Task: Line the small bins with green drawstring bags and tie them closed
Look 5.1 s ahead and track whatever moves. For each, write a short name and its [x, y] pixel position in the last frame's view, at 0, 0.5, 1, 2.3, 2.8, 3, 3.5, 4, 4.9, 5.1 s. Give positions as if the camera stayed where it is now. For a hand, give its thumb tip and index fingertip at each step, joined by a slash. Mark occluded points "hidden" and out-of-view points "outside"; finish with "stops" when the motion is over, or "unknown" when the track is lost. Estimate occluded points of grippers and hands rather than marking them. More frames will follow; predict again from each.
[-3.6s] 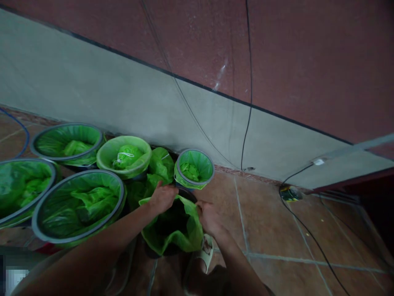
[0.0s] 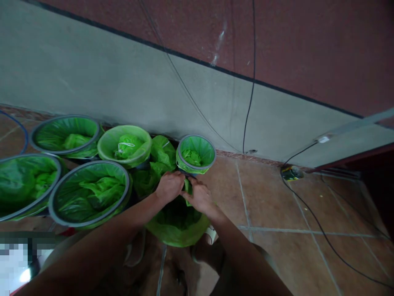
green drawstring bag: [179, 218] [181, 209] [187, 209] [183, 203] [178, 201] [178, 203] [186, 208] [183, 206] [176, 206] [176, 205]
left hand: [182, 181]/[181, 183] [172, 177]/[172, 181] [177, 178]/[174, 182] [149, 177]/[152, 179] [160, 180]/[159, 178] [159, 180]/[160, 181] [175, 187]/[175, 186] [162, 185]/[163, 181] [167, 175]/[169, 177] [165, 174]/[166, 176]
right hand: [182, 193]/[188, 179] [204, 185]/[200, 187] [197, 183]/[199, 170] [216, 183]/[213, 183] [205, 189]/[206, 180] [205, 188]/[203, 187] [201, 190]/[200, 178] [202, 181]/[199, 178] [203, 188]/[202, 190] [205, 190]/[205, 190]

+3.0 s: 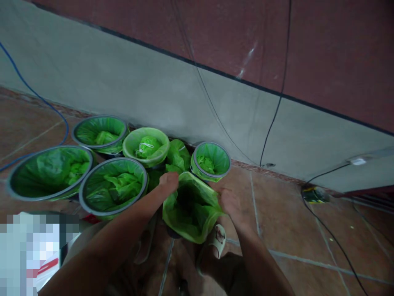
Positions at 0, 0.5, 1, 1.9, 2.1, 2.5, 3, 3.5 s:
green drawstring bag: [191, 207] [199, 214] [196, 211] [190, 211] [190, 209] [190, 209] [194, 212] [199, 212]
left hand: [175, 182]/[176, 183] [191, 191]/[191, 190] [178, 188]/[180, 183] [185, 179]/[186, 181] [183, 177]/[182, 179] [187, 180]/[185, 182] [187, 180]/[187, 182] [175, 177]/[177, 177]
right hand: [220, 196]/[217, 195] [215, 198]/[215, 186] [218, 190]/[214, 186] [218, 196]/[216, 198] [219, 198]/[219, 198] [214, 190]/[211, 191] [207, 196]/[209, 183] [228, 189]/[225, 190]

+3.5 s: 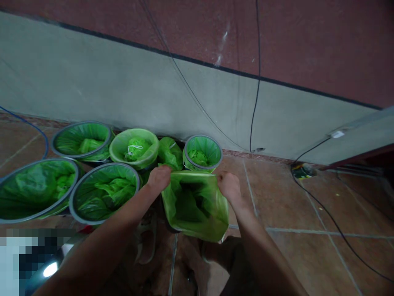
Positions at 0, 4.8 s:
left hand: [166, 175]/[169, 175] [187, 228]/[187, 215]

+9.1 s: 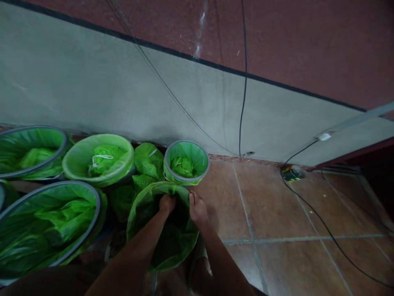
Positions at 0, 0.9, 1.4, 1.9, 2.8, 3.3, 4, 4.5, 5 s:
green drawstring bag: [165, 226] [165, 227] [164, 229] [165, 225] [164, 234] [163, 238] stops
left hand: [173, 198]/[173, 201] [169, 186]/[172, 187] [157, 193]/[160, 182] [146, 198]/[141, 190] [147, 202]/[152, 200] [164, 194]/[167, 190] [161, 192]/[161, 182] [166, 196]/[163, 199] [154, 200]/[156, 200]
right hand: [192, 194]/[189, 192] [185, 195]/[181, 190] [185, 196]/[188, 190] [194, 205]/[191, 204] [184, 201]/[180, 199] [175, 193]/[171, 187] [197, 210]/[198, 207] [181, 191]/[178, 190] unknown

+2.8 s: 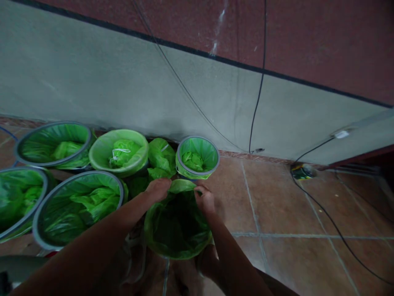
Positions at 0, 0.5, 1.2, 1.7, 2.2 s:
left hand: [163, 192]/[168, 191] [178, 186]/[181, 182] [175, 184]/[174, 174] [180, 188]/[177, 190] [170, 191]/[171, 191]
right hand: [196, 193]/[193, 191] [187, 185]/[184, 180] [208, 201]/[209, 199] [193, 184]/[190, 183] unknown

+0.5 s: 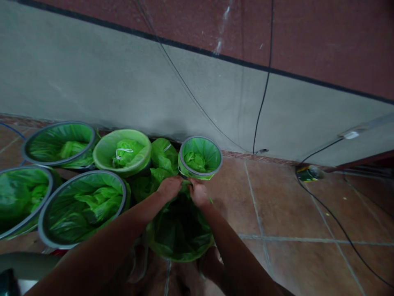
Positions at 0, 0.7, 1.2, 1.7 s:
left hand: [181, 186]/[183, 182] [178, 184]/[177, 175] [182, 188]/[179, 191] [172, 191]/[173, 191]
right hand: [190, 186]/[186, 180] [211, 202]/[212, 200] [196, 184]/[193, 183] unknown

